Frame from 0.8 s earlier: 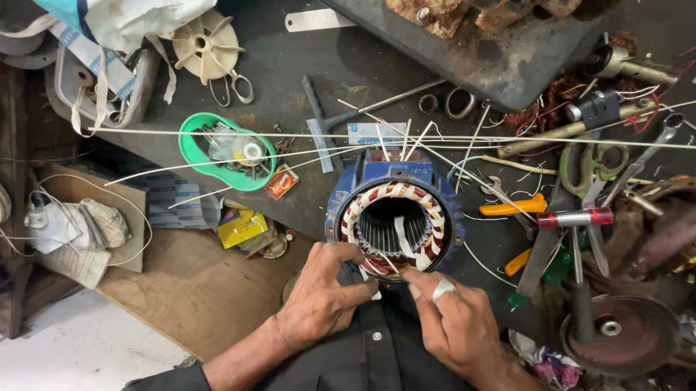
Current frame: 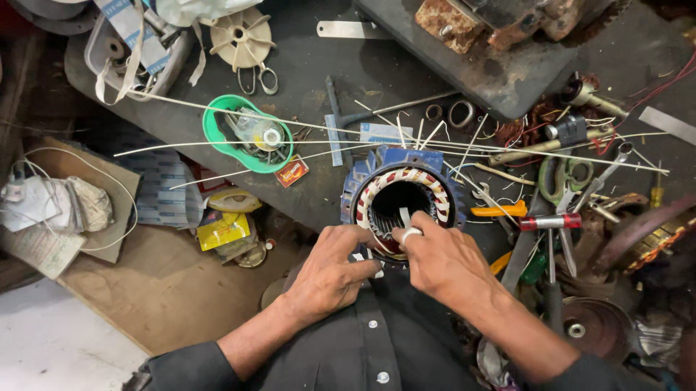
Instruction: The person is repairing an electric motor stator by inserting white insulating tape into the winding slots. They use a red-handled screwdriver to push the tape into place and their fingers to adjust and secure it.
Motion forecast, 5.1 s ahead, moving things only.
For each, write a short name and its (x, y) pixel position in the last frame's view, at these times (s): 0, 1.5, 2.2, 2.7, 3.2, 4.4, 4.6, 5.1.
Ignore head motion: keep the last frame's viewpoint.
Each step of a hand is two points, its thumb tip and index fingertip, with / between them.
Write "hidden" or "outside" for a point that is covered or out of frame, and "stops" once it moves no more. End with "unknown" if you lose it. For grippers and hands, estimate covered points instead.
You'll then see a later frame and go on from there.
white insulating tape strip: (368, 265) (386, 273) (390, 275) (388, 276) (392, 268) (426, 271) stops
short white wire piece: (382, 243) (381, 240) (382, 237) (386, 240) (396, 231) (411, 246) (410, 272) (415, 264)
left hand: (361, 278)/(376, 270) (366, 273)/(370, 272) (367, 274)/(373, 272) (358, 272)/(367, 272) (356, 278)/(365, 267) (405, 252)/(401, 245) (404, 278)/(393, 273) (410, 268)/(395, 266)
right hand: (410, 249)/(398, 234) (393, 226)/(390, 222) (392, 232)/(388, 226) (398, 228)/(393, 225) (399, 221)/(395, 214) (427, 253)/(427, 243) (421, 279)/(422, 261) (436, 270)/(445, 273)

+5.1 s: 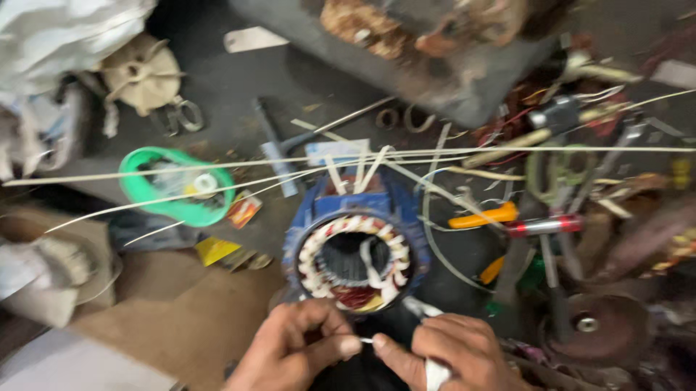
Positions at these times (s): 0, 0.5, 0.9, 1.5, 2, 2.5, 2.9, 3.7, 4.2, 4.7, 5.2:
white insulating tape strip: (420, 307) (420, 307) (420, 307) (370, 317) (323, 311) (325, 309) (325, 306) (329, 295) (331, 292) (336, 298) (345, 297)
short white wire piece: (367, 340) (346, 328) (348, 343) (373, 312) (353, 286) (349, 282) (338, 291) (333, 281) (326, 291) (328, 294) (335, 288)
left hand: (361, 346)/(345, 344) (324, 333)/(310, 333) (318, 354)/(320, 363) (328, 338)/(313, 348) (302, 303)/(291, 314) (303, 302)/(292, 313) (303, 303)/(291, 316) (304, 314)/(295, 321) (309, 313)/(295, 305) (311, 320)/(294, 310) (299, 320)/(296, 309)
right hand: (392, 343)/(401, 349) (388, 362)/(381, 325) (385, 343)/(377, 329) (399, 323)/(391, 311) (385, 304)/(374, 282) (381, 299)/(366, 286) (362, 297)/(348, 285) (358, 284)/(342, 278) (353, 290)/(329, 280) (344, 289)/(338, 282) (350, 275)/(339, 268)

